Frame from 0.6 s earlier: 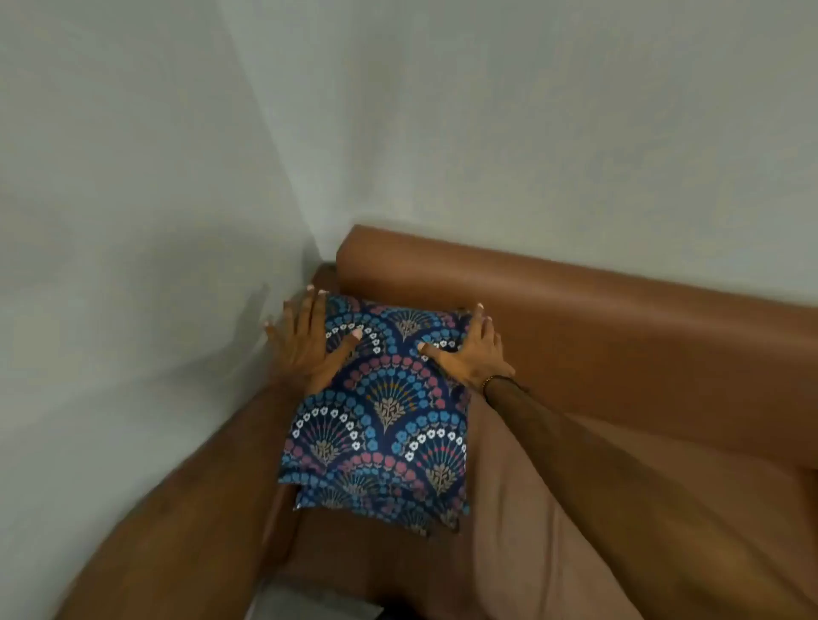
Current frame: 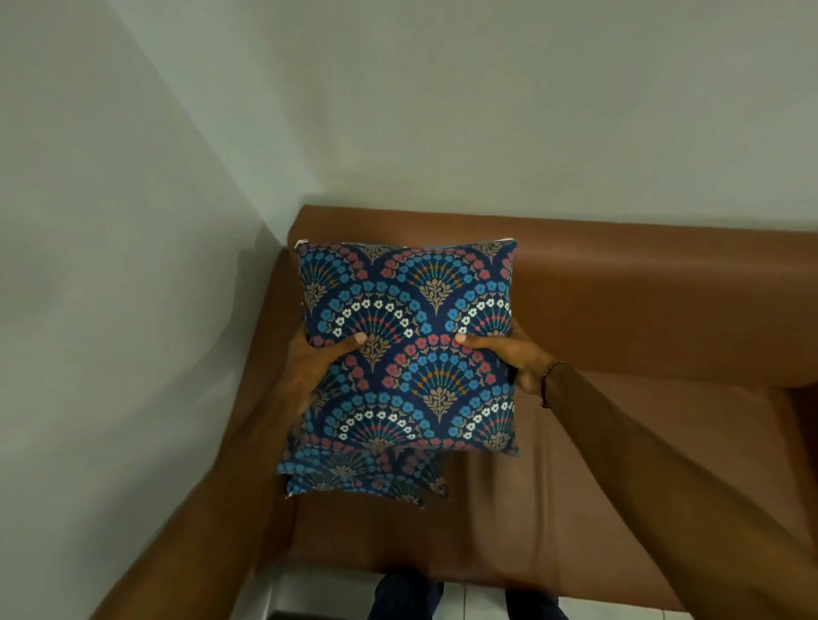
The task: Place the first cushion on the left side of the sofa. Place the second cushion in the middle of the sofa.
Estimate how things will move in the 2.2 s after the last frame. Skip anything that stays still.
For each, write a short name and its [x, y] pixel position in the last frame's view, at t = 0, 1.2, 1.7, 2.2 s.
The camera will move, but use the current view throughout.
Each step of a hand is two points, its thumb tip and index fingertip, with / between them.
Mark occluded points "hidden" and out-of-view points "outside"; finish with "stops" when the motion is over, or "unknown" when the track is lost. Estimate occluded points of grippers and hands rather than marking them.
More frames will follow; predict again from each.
blue fan-patterned cushion: [406, 345] [800, 375] [721, 379] [721, 379]
blue fan-patterned cushion: [360, 463] [360, 463] [360, 463] [378, 403]
left hand: [368, 338]/[333, 320] [780, 404]/[729, 366] unknown
right hand: [458, 342]/[472, 321] outside unknown

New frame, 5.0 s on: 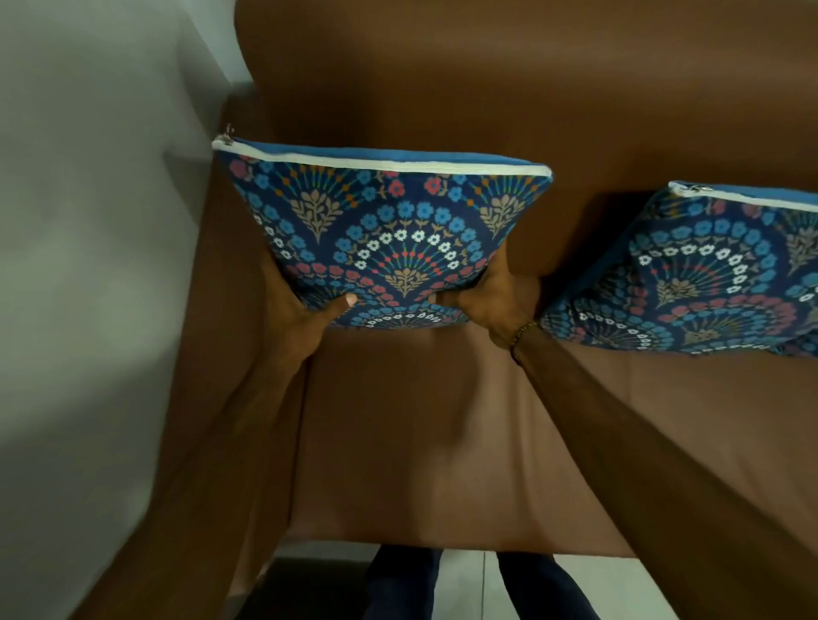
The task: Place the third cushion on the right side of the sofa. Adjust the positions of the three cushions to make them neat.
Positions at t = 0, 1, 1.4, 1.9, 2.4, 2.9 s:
blue fan-patterned cushion: [800, 345] [800, 345] [800, 345] [800, 345] outside outside
blue fan-patterned cushion: [703, 271] [783, 284] [778, 279] outside outside outside
blue fan-patterned cushion: [383, 240] [497, 268] stops
left hand: [361, 289]/[284, 239] [676, 317]/[615, 239] [681, 320]/[620, 248] outside outside outside
right hand: [434, 300]/[473, 240] [814, 322]/outside [807, 324]/outside outside outside outside

